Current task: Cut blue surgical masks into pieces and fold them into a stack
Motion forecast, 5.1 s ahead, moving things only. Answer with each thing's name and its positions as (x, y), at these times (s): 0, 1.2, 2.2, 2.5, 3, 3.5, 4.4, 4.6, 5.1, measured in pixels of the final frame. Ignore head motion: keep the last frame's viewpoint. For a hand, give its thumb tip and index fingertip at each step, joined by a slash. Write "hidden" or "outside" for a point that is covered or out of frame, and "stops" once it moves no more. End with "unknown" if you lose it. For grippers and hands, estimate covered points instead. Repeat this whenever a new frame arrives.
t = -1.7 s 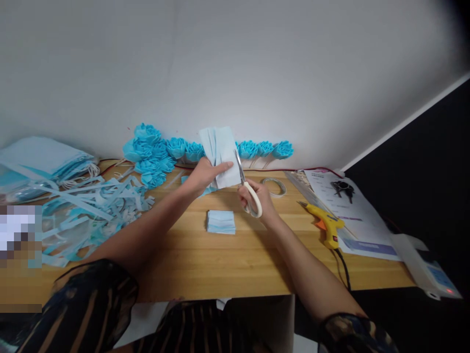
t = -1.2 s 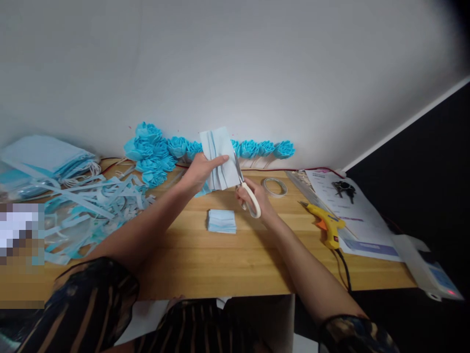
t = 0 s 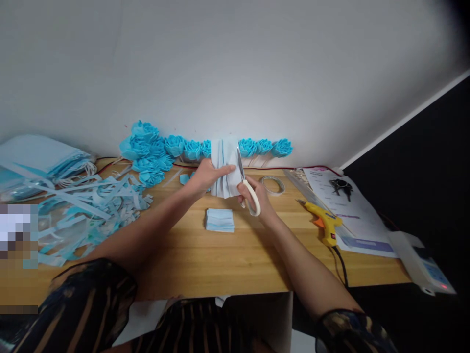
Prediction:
pleated blue and white mask sheet: (225, 168) (224, 168) (225, 176) (225, 177) (226, 177) (225, 177) (226, 183) stops

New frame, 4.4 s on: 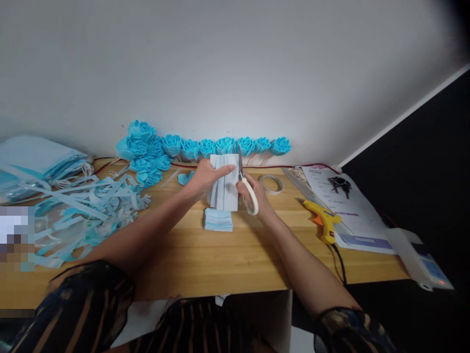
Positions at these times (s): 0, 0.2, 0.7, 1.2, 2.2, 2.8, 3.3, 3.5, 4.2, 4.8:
pleated blue and white mask sheet: (224, 182) (225, 182) (225, 182) (222, 181) (221, 185) (185, 185) stops
white-handled scissors: (244, 180) (244, 181) (245, 180) (243, 180) (246, 179) (248, 184) (260, 177) (265, 175) (267, 174) (265, 202)
thin pale mask edge strip: hidden hidden hidden hidden hidden hidden (246, 193) (252, 192) (144, 176) hidden
left hand: (236, 167)/(230, 165) (236, 167)/(231, 165) (237, 166)/(231, 165) (234, 160)/(227, 161) (232, 160)/(223, 163) (244, 174)/(248, 172) (236, 184)/(241, 186) (241, 197)/(243, 193) (128, 192)/(127, 199) (187, 206)/(192, 196)
right hand: (233, 181)/(237, 185) (234, 181)/(238, 186) (236, 180)/(238, 187) (233, 182)/(236, 187) (237, 178)/(235, 182) (257, 172)/(240, 195) (274, 160)/(246, 166) (278, 159)/(251, 162) (276, 160)/(258, 162) (260, 207)/(257, 192)

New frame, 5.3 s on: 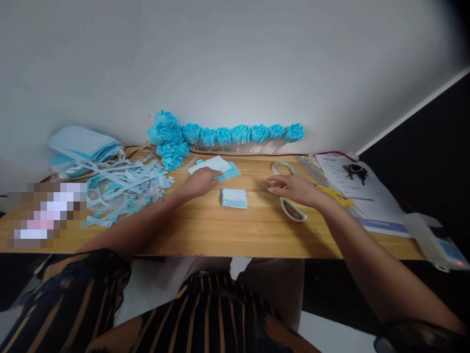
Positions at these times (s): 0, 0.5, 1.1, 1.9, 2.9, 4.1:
pleated blue and white mask sheet: (209, 166) (225, 173) (234, 173) (220, 161) (256, 186) (257, 182)
white-handled scissors: (286, 199) (297, 195) stops
small blue fabric petal: hidden hidden hidden (238, 180) (238, 180) (244, 162)
blue rectangular mask piece: (229, 172) (244, 179) (239, 183) (218, 179) stops
left hand: (217, 179)/(222, 174) (229, 186)/(239, 188) (231, 177)/(231, 162) (222, 158)/(219, 159) (236, 177)/(234, 177) (236, 151)/(236, 160)
right hand: (269, 188)/(266, 180) (235, 169)/(241, 169) (237, 171)/(235, 166) (240, 167)/(236, 159) (246, 171)/(241, 166) (248, 165)/(246, 160)

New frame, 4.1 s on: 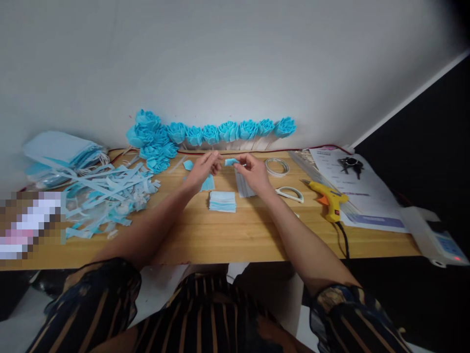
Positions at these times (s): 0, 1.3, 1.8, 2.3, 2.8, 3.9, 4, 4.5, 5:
pleated blue and white mask sheet: (245, 182) (244, 186) (245, 185) (247, 179) (244, 181) (237, 154) (237, 151) (240, 162) (238, 164)
small blue fabric petal: (231, 162) (188, 163) (198, 160) (208, 165) (208, 165) hidden hidden hidden hidden
left hand: (221, 151)/(222, 160) (186, 166)/(186, 163) (199, 162)/(203, 153) (207, 168)/(213, 161) (222, 201)/(225, 199) (235, 147)/(230, 150) (233, 145)/(229, 148) (233, 152)/(231, 159) (224, 146)/(215, 162)
right hand: (235, 165)/(233, 160) (233, 165)/(230, 160) (235, 165)/(230, 161) (258, 159)/(253, 155) (242, 175)/(242, 171) (248, 152)/(251, 137) (252, 149)/(254, 136) (255, 145)/(254, 155) (262, 143)/(259, 158)

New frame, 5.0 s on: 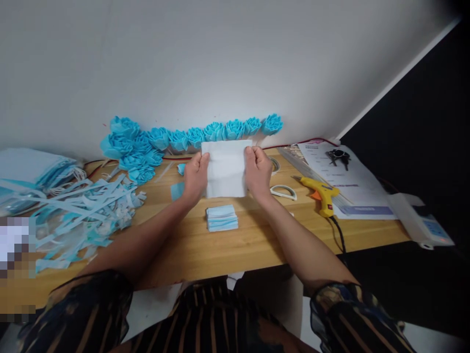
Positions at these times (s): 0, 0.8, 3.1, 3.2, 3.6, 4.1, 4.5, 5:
pleated blue and white mask sheet: (226, 169) (221, 157) (223, 172) (224, 173) (221, 170) (222, 163) (226, 165) (225, 159)
right hand: (249, 145)/(247, 160) (237, 150)/(245, 168) (246, 148)/(246, 165) (245, 148)/(248, 166) (245, 146)/(239, 162) (239, 151)/(245, 167) (242, 149)/(250, 167) (239, 154)/(238, 149)

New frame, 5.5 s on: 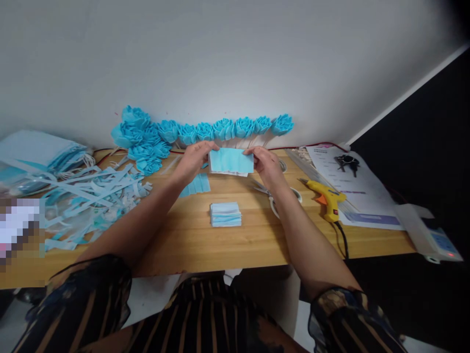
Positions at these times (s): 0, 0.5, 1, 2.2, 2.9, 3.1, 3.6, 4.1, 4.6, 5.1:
pleated blue and white mask sheet: (231, 162) (229, 159) (225, 159) (229, 180) (233, 175) (239, 170) (240, 168) (231, 176) (233, 164) (222, 155)
left hand: (216, 144)/(216, 150) (219, 149)/(214, 139) (216, 144)/(210, 132) (234, 164)/(232, 168) (235, 169)/(230, 172) (235, 169)/(229, 172) (234, 167)/(227, 173) (239, 172)/(240, 163) (234, 154)/(228, 156) (217, 136)/(215, 149)
right hand: (253, 150)/(246, 155) (243, 155)/(243, 146) (237, 161)/(237, 148) (235, 159)/(233, 160) (241, 153)/(241, 160) (250, 146)/(252, 155) (254, 143)/(256, 154) (237, 156)/(238, 163) (229, 163)/(231, 156) (219, 174)/(224, 178)

